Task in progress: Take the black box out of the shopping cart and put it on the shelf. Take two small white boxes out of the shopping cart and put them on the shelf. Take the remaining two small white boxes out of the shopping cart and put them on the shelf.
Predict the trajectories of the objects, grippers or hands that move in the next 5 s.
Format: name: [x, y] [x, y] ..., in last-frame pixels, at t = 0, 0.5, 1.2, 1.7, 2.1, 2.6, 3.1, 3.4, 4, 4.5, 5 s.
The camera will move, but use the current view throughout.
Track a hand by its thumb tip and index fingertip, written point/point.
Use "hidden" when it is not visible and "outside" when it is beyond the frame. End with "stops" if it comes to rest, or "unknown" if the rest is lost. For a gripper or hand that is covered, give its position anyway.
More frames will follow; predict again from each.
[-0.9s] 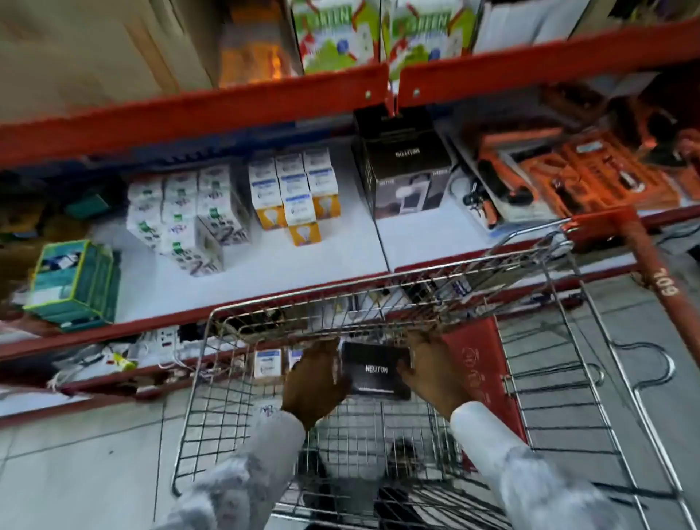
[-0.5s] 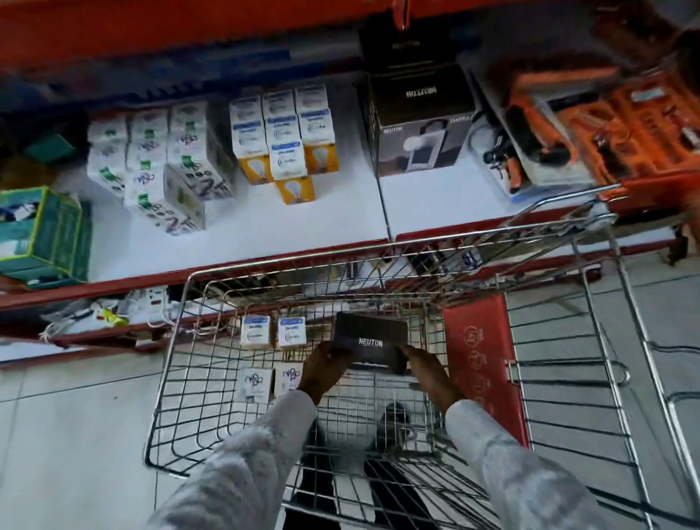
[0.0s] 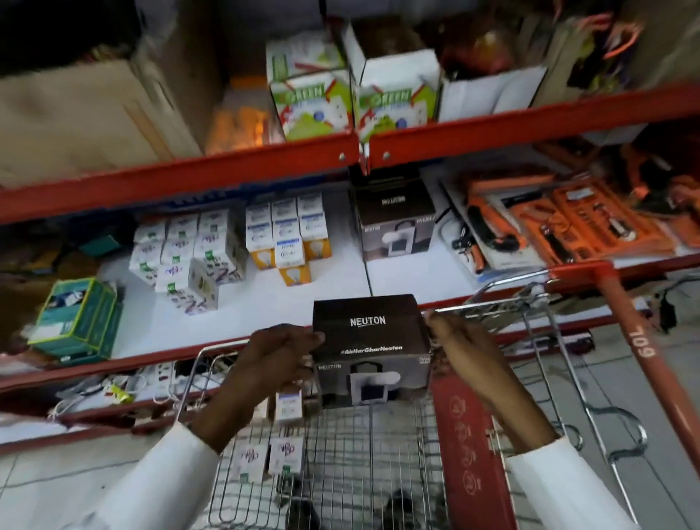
black Neuton box: [370, 348] [406, 252] [415, 254] stops
white and orange bulb box: [260, 412] [260, 412] [260, 412] [256, 404] [253, 398] [230, 303] [261, 266] stops
white and orange bulb box: [289, 407] [289, 407] [289, 407] [289, 407] [286, 393] [305, 280] [311, 254] [314, 258] stops
white Nippo box: [248, 460] [248, 460] [248, 460] [248, 460] [248, 460] [248, 460] [248, 460] [248, 460] [248, 460] [205, 428] [141, 382]
white Nippo box: [285, 457] [285, 457] [285, 457] [285, 457] [285, 457] [285, 457] [285, 457] [285, 457] [285, 457] [280, 456] [213, 366]
left hand: [321, 336]/[321, 342] [383, 259]/[377, 260] [292, 331]/[291, 325] [251, 418]/[261, 374] [237, 415]/[251, 373] [227, 321]/[224, 272] [254, 284]/[255, 252] [254, 279]/[258, 246] [229, 442]/[243, 386] [236, 482]/[257, 428] [128, 415]/[139, 352]
right hand: [429, 311]/[422, 332] [453, 234]/[448, 256] [389, 319]/[393, 291] [292, 424]/[287, 382] [284, 412]/[286, 376] [301, 295]/[300, 258] [311, 266]/[306, 237] [316, 270]/[310, 237] [283, 428]/[281, 379] [281, 475]/[280, 444] [205, 399]/[215, 343]

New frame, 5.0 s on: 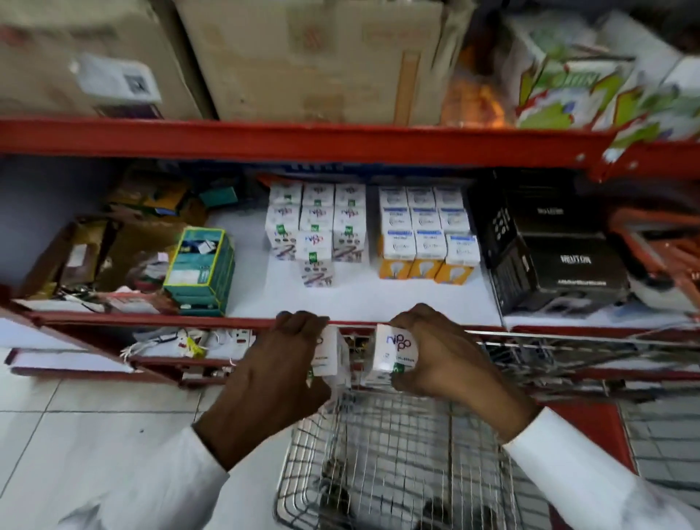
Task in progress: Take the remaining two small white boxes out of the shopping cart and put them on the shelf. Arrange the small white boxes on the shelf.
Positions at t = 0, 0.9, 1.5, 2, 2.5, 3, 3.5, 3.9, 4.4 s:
white Nippo box: [329, 356] [284, 250] [276, 252] stops
white Nippo box: [392, 353] [345, 252] stops
left hand: [319, 390]/[322, 323] [279, 267]/[288, 230] [270, 249]/[266, 251] [278, 246]/[279, 253] [274, 248]/[276, 254] [296, 267]/[290, 269] [407, 258]/[385, 263] [404, 252]/[392, 254] [404, 249]/[395, 255]
right hand: [391, 388]/[389, 329] [344, 270]/[346, 228] [348, 251]/[363, 253] [351, 254]/[359, 250] [351, 256]/[361, 253] [392, 271]/[397, 274] [465, 246]/[474, 259] [456, 249]/[466, 250] [457, 245]/[463, 246]

